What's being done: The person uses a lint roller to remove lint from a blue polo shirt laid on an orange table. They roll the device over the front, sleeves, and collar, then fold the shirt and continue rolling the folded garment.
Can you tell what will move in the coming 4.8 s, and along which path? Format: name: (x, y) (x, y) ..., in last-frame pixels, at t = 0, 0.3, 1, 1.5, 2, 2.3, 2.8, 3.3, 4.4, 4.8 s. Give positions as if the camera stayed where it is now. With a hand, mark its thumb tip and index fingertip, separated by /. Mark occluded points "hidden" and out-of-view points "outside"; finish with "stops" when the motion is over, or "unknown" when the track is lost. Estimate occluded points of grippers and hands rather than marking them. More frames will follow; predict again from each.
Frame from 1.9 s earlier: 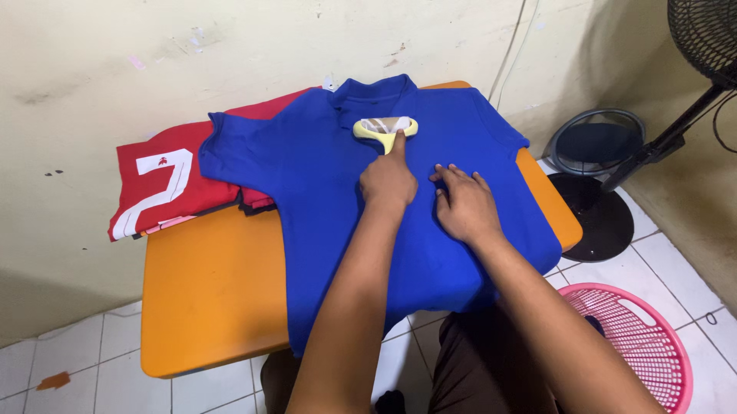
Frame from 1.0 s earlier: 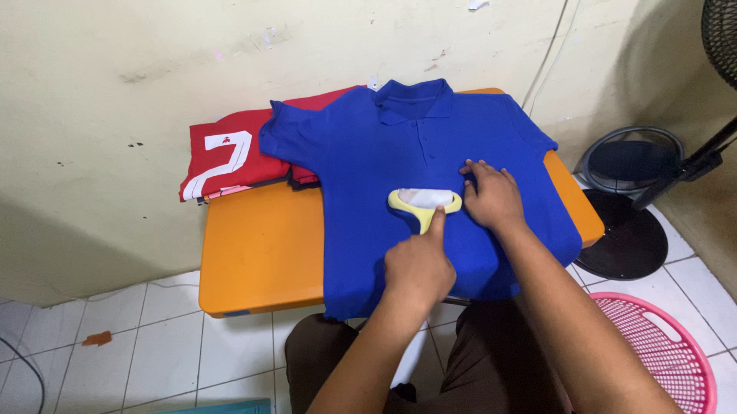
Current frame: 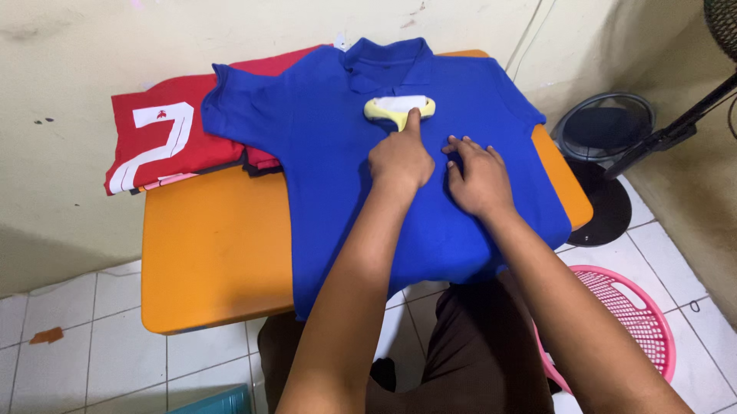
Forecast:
yellow lint roller: (400, 116) (399, 114) (410, 188) (406, 152) (395, 100) (404, 115) (421, 185) (417, 165) (415, 150) (424, 177)
left hand: (419, 157)/(411, 106) (420, 159)/(410, 105) (429, 242)/(421, 179) (428, 201)/(416, 142) (413, 139)/(404, 89) (438, 161)/(416, 106) (440, 240)/(430, 174) (440, 213)/(426, 156) (436, 196)/(424, 137) (449, 228)/(434, 163)

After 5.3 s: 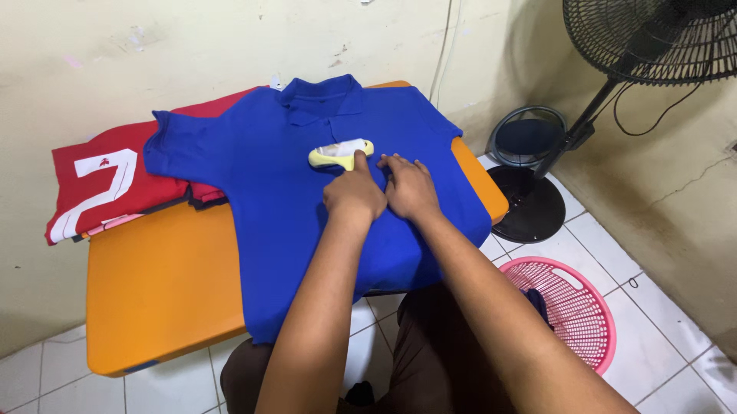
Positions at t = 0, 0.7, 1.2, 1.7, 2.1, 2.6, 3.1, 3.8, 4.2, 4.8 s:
yellow lint roller: (344, 161) (337, 136) (340, 145) (349, 187) (345, 179) (333, 141) (335, 151) (346, 189) (328, 146) (323, 130)
left hand: (374, 189)/(352, 148) (363, 171)/(343, 124) (366, 183)/(347, 134) (375, 230)/(358, 177) (373, 220)/(353, 168) (359, 178)/(340, 131) (360, 188)/(342, 141) (376, 231)/(355, 178) (354, 181)/(334, 135) (344, 167)/(328, 120)
right hand: (394, 178)/(382, 160) (396, 181)/(385, 158) (396, 178)/(384, 157) (395, 177)/(382, 156) (394, 176)/(381, 156) (391, 179)/(379, 157) (392, 177)/(380, 155) (393, 176)/(380, 155) (390, 177)/(378, 154) (379, 176)/(379, 155)

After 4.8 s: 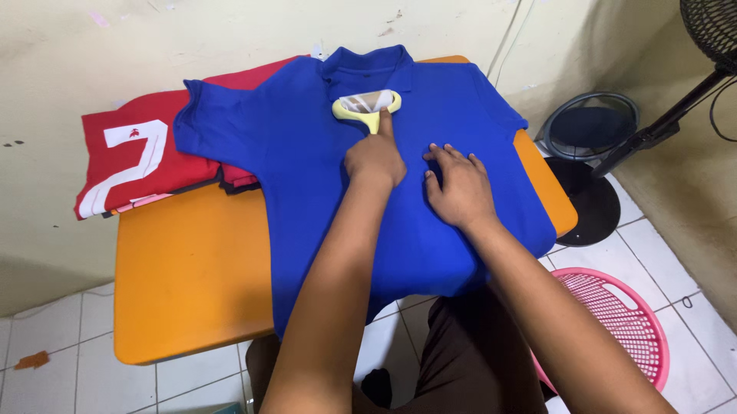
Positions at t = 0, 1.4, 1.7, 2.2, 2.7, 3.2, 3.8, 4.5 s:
yellow lint roller: (370, 116) (385, 153) (377, 126) (375, 94) (386, 126) (397, 192) (391, 166) (378, 125)
left hand: (389, 160)/(377, 105) (401, 178)/(379, 145) (392, 148)/(370, 110) (388, 116)/(369, 79) (408, 150)/(383, 111) (413, 230)/(390, 175) (409, 195)/(380, 155) (394, 151)/(368, 113)

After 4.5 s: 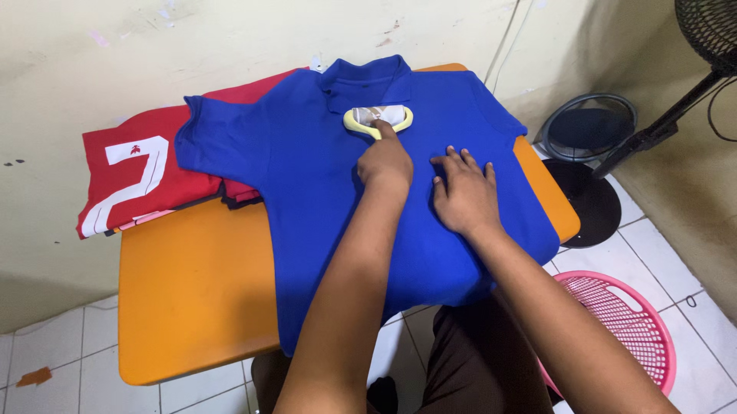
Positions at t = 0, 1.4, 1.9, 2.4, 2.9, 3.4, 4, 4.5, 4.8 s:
yellow lint roller: (379, 130) (187, 240) (188, 231) (185, 251) stops
blue polo shirt: (383, 193) (383, 193) (383, 193) (383, 193) (371, 173) (391, 178) (404, 178) (442, 152) (449, 146)
left hand: (395, 156)/(368, 119) (208, 261)/(174, 236) (205, 243)/(184, 227) (252, 221)/(240, 232) (266, 223)/(255, 232) (289, 217)/(271, 209) (383, 228)/(362, 202) (486, 261)/(466, 215) (529, 265)/(515, 203)
right hand: (437, 181)/(436, 158) (404, 176)/(408, 168) (273, 178)/(277, 172) (198, 165)/(201, 150) (175, 139)/(184, 128) (227, 56)/(238, 55) (341, 12)/(343, 7) outside outside

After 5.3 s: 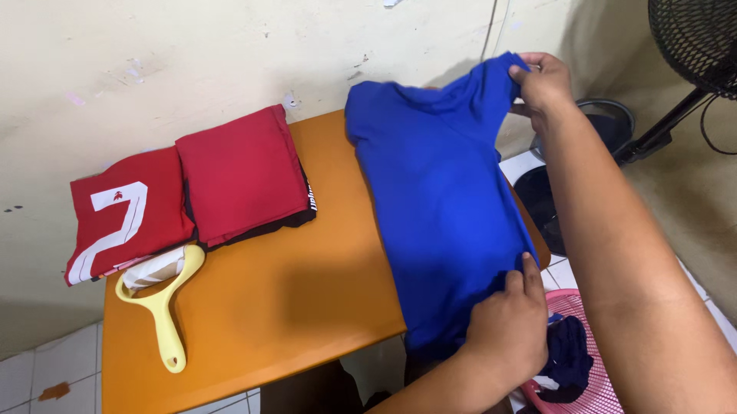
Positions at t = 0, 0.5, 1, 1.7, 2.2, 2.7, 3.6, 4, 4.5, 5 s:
blue polo shirt: (443, 201) (440, 195) (434, 222) (408, 235) (400, 225) (400, 225) (409, 218) (405, 218) stops
left hand: (529, 338)/(521, 258) (454, 240)/(455, 224) (390, 240)/(374, 239) (335, 253)/(325, 260) (406, 341)/(407, 285) (393, 279)/(387, 256) (335, 106)/(343, 97) (347, 101)/(336, 105) (353, 131)/(332, 102) (402, 242)/(368, 194)
right hand: (514, 70)/(515, 62) (480, 122)/(484, 98) (398, 194)/(402, 158) (361, 205)/(377, 168) (356, 203)/(361, 160) (365, 135)/(374, 117) (357, 101)/(360, 83) (367, 93)/(382, 90) (340, 142)/(342, 111) (337, 126)/(342, 98)

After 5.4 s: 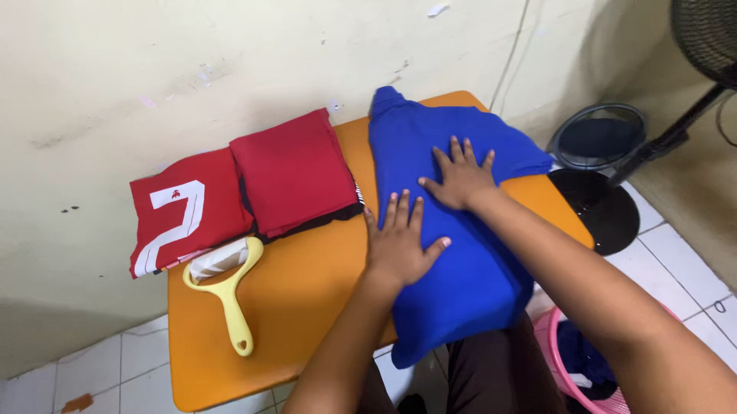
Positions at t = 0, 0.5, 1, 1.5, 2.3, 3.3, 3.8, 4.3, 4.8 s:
yellow lint roller: (226, 287) (226, 287) (226, 287) (226, 287) (226, 287) (222, 275) (382, 261) (412, 206) (406, 139)
left hand: (448, 240)/(414, 198) (438, 260)/(411, 217) (446, 241)/(432, 205) (448, 237)/(419, 200) (423, 312)/(407, 264) (242, 302)/(202, 283) (393, 308)/(384, 264) (440, 238)/(421, 197) (426, 164)/(414, 130)
right hand: (420, 182)/(436, 146) (439, 229)/(451, 187) (470, 196)/(500, 159) (427, 203)/(431, 171) (433, 196)/(435, 174) (231, 303)/(235, 290) (454, 197)/(447, 179) (456, 209)/(474, 176) (446, 216)/(475, 176)

